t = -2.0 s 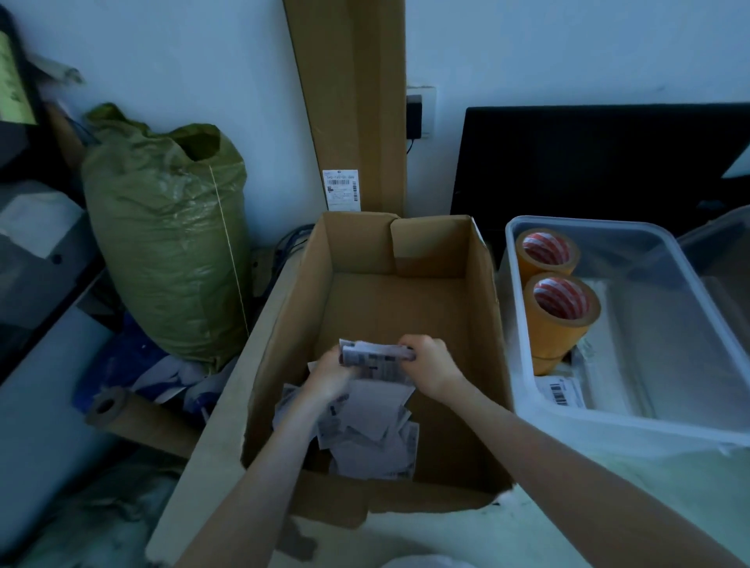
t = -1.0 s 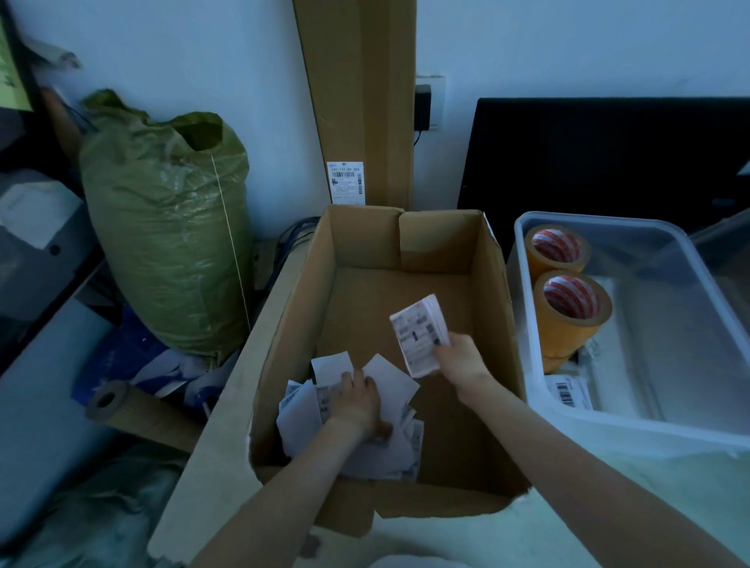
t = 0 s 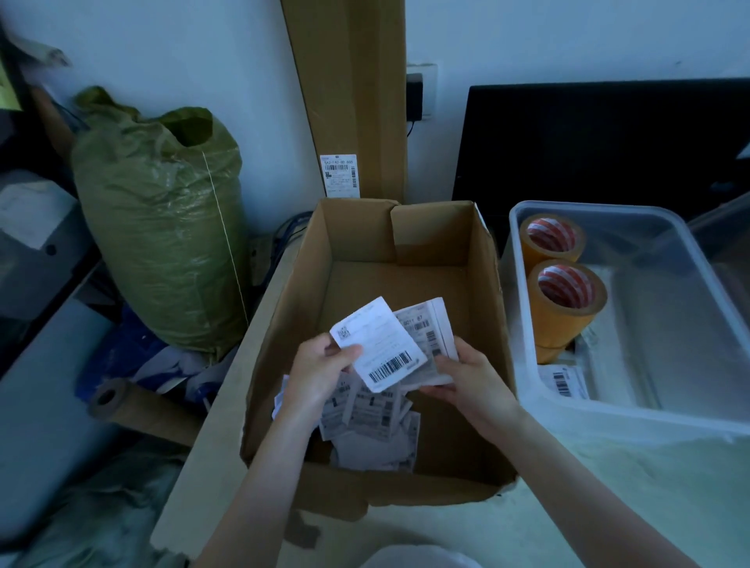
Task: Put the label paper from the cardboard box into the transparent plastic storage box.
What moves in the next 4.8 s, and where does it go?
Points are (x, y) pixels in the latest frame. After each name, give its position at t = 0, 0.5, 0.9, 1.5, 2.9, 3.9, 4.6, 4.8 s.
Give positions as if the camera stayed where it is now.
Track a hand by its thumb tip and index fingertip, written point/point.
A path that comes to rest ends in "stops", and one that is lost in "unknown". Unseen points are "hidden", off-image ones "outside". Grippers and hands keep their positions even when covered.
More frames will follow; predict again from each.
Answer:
stack of white shipping labels: (420, 343) (444, 332) (455, 327) (440, 334) (451, 325) (413, 347) (449, 333) (494, 315)
left hand: (358, 345)/(361, 336) (365, 350)/(346, 349) (371, 399)/(353, 379) (359, 316)/(365, 326) (377, 394)/(365, 383) (402, 319)/(395, 315) (444, 296)/(436, 301) (472, 281)/(467, 290)
right hand: (429, 352)/(418, 338) (459, 341)/(450, 326) (470, 333)/(466, 316) (454, 342)/(443, 327) (472, 334)/(465, 316) (439, 345)/(420, 343) (459, 348)/(452, 337) (515, 327)/(507, 316)

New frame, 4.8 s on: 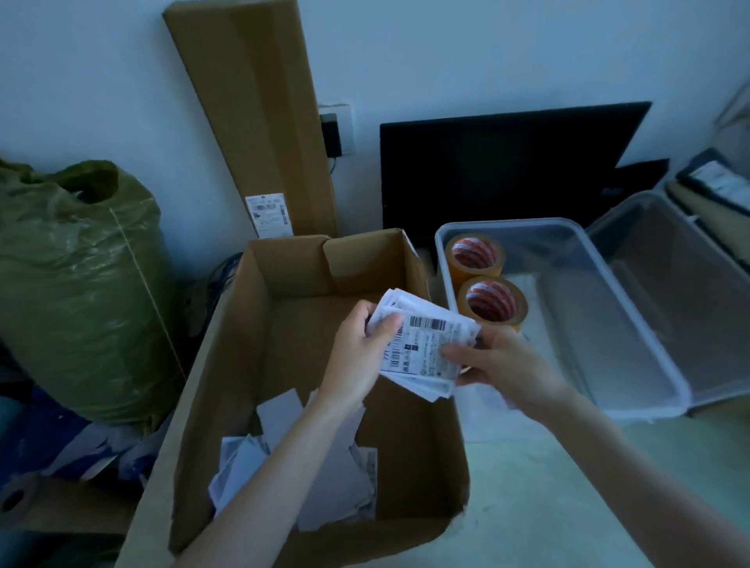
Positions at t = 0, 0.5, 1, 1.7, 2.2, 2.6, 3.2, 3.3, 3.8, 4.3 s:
stack of white shipping labels: (420, 345) (497, 374) (491, 400) stops
stack of white shipping labels: hidden hidden hidden (338, 414) (338, 414) (337, 408) (360, 398) (368, 402) (395, 382) (391, 389)
left hand: (397, 313)/(394, 322) (432, 328)/(440, 329) (412, 332)/(422, 331) (324, 377)/(322, 366) (337, 467)/(329, 410) (338, 422)/(336, 392) (356, 386)/(361, 372) (359, 386)/(363, 375) (322, 420)/(278, 409) (280, 391)/(275, 395)
right hand: (442, 352)/(434, 342) (531, 369)/(516, 364) (524, 387)/(501, 371) (450, 363)/(443, 355) (395, 404)/(385, 395) (403, 394)/(392, 388) (376, 407)/(370, 383) (379, 407)/(367, 395) (402, 392)/(392, 374) (400, 396)/(389, 376)

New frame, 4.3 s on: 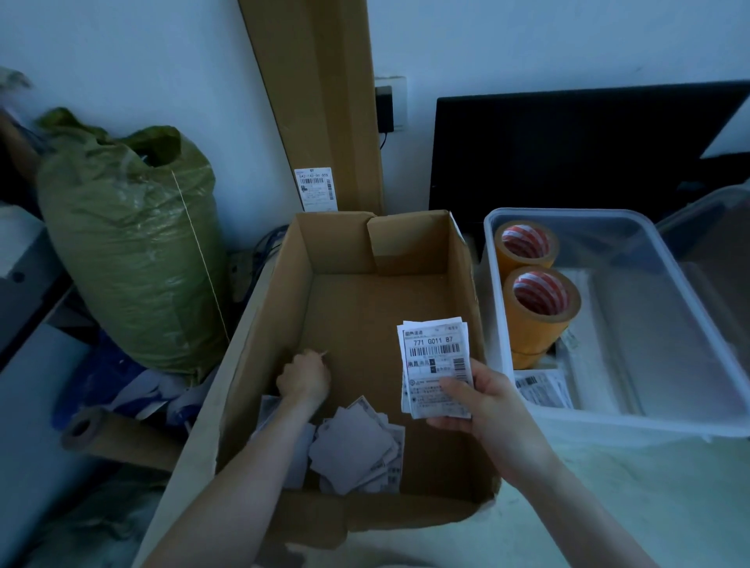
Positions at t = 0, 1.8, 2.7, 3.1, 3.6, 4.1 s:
stack of white shipping labels: (435, 368) (431, 378) (395, 351) (360, 376) (366, 378) (384, 356)
left hand: (318, 360)/(313, 364) (332, 359)/(314, 367) (374, 323)/(377, 299) (340, 373)/(342, 340) (350, 387)/(355, 353) (367, 318)/(378, 316)
right hand: (440, 378)/(431, 357) (443, 382)/(433, 363) (410, 349)/(396, 347) (380, 379)/(377, 377) (383, 383)/(376, 379) (400, 344)/(391, 349)

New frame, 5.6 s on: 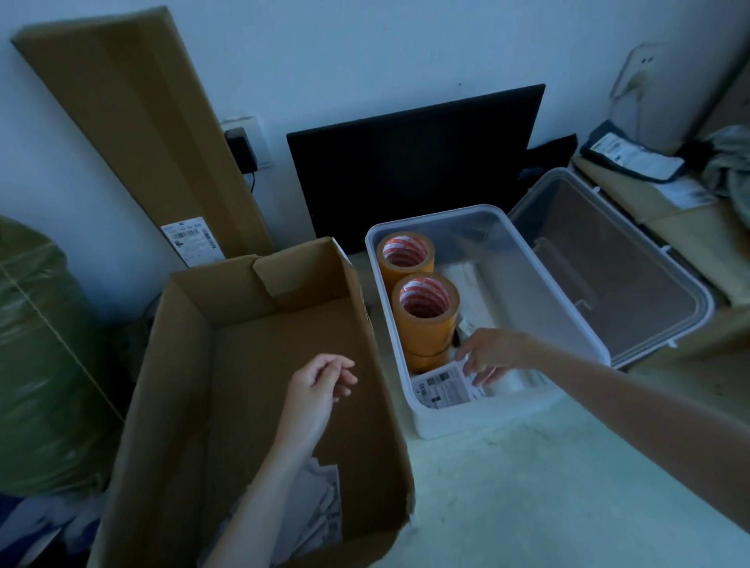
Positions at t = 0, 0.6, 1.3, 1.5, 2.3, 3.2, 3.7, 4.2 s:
stack of white shipping labels: (233, 532) (233, 532) (234, 494) (244, 461) (308, 408) (331, 409) (317, 415) (302, 434)
left hand: (337, 364)/(354, 366) (267, 393)/(281, 387) (230, 494)/(235, 487) (237, 453)/(236, 453) (284, 493)/(275, 452) (278, 486)/(281, 476) (228, 416)/(250, 409) (286, 403)/(280, 405)
right hand: (473, 372)/(455, 359) (377, 367)/(366, 367) (318, 439)/(302, 442) (317, 436)/(303, 435) (334, 417)/(329, 401) (353, 414)/(344, 386) (348, 411)/(328, 407) (334, 424)/(316, 412)

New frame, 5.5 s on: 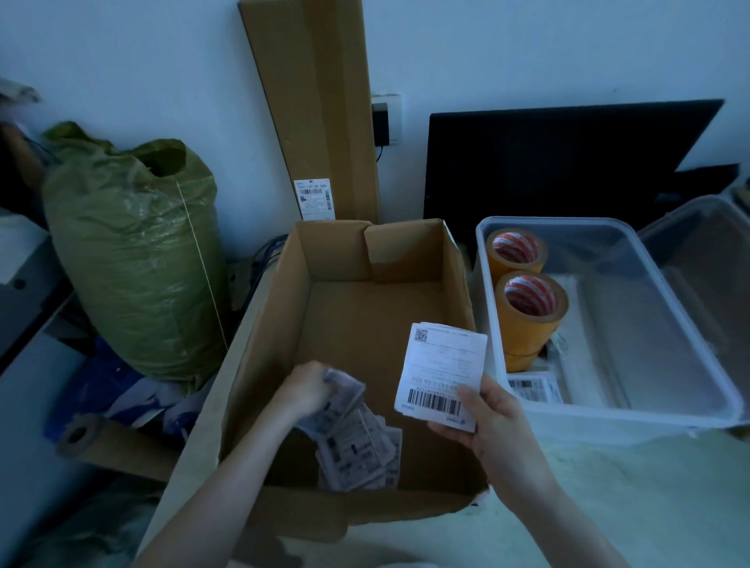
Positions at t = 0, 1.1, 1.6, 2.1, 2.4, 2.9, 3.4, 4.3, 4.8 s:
stack of white shipping labels: (441, 375) (445, 356) (524, 312) (575, 326) (555, 376) (538, 388) stops
stack of white shipping labels: hidden (359, 435) (359, 435) (359, 435) (359, 435) (359, 435) (359, 435) (357, 451) (350, 414)
left hand: (335, 379)/(345, 392) (421, 324)/(432, 320) (469, 323)/(480, 319) (511, 336)/(514, 349) (481, 328)/(493, 337) (463, 332)/(472, 338) (404, 352)/(415, 356) (353, 432)/(375, 402) (356, 388)/(358, 392)
right hand: (457, 384)/(448, 365) (467, 360)/(459, 358) (537, 336)/(528, 324) (577, 346)/(584, 354) (577, 384)/(574, 386) (563, 385)/(546, 373) (540, 341)/(532, 335) (445, 389)/(437, 381) (440, 393)/(432, 379)

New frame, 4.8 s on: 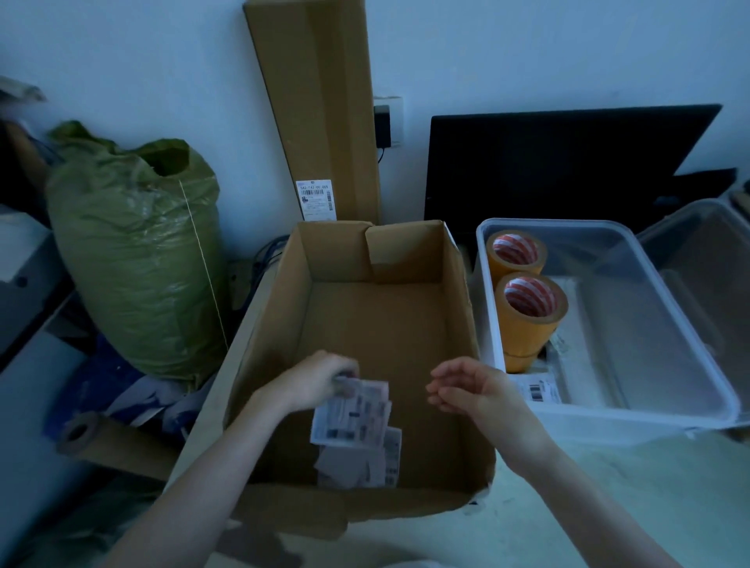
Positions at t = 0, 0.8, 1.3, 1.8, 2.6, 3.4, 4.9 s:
stack of white shipping labels: (350, 413) (399, 377) (418, 378) (424, 366) (404, 368) (411, 380) (458, 361)
left hand: (357, 387)/(359, 391) (381, 344)/(381, 351) (351, 407)/(343, 398) (383, 375)/(392, 370) (367, 373)/(377, 375) (365, 333)/(388, 354) (375, 419)/(400, 386)
right hand: (441, 392)/(433, 378) (420, 365)/(417, 347) (450, 365)/(442, 363) (462, 357)/(450, 352) (447, 351)/(428, 348) (433, 385)/(418, 369) (479, 368)/(468, 350)

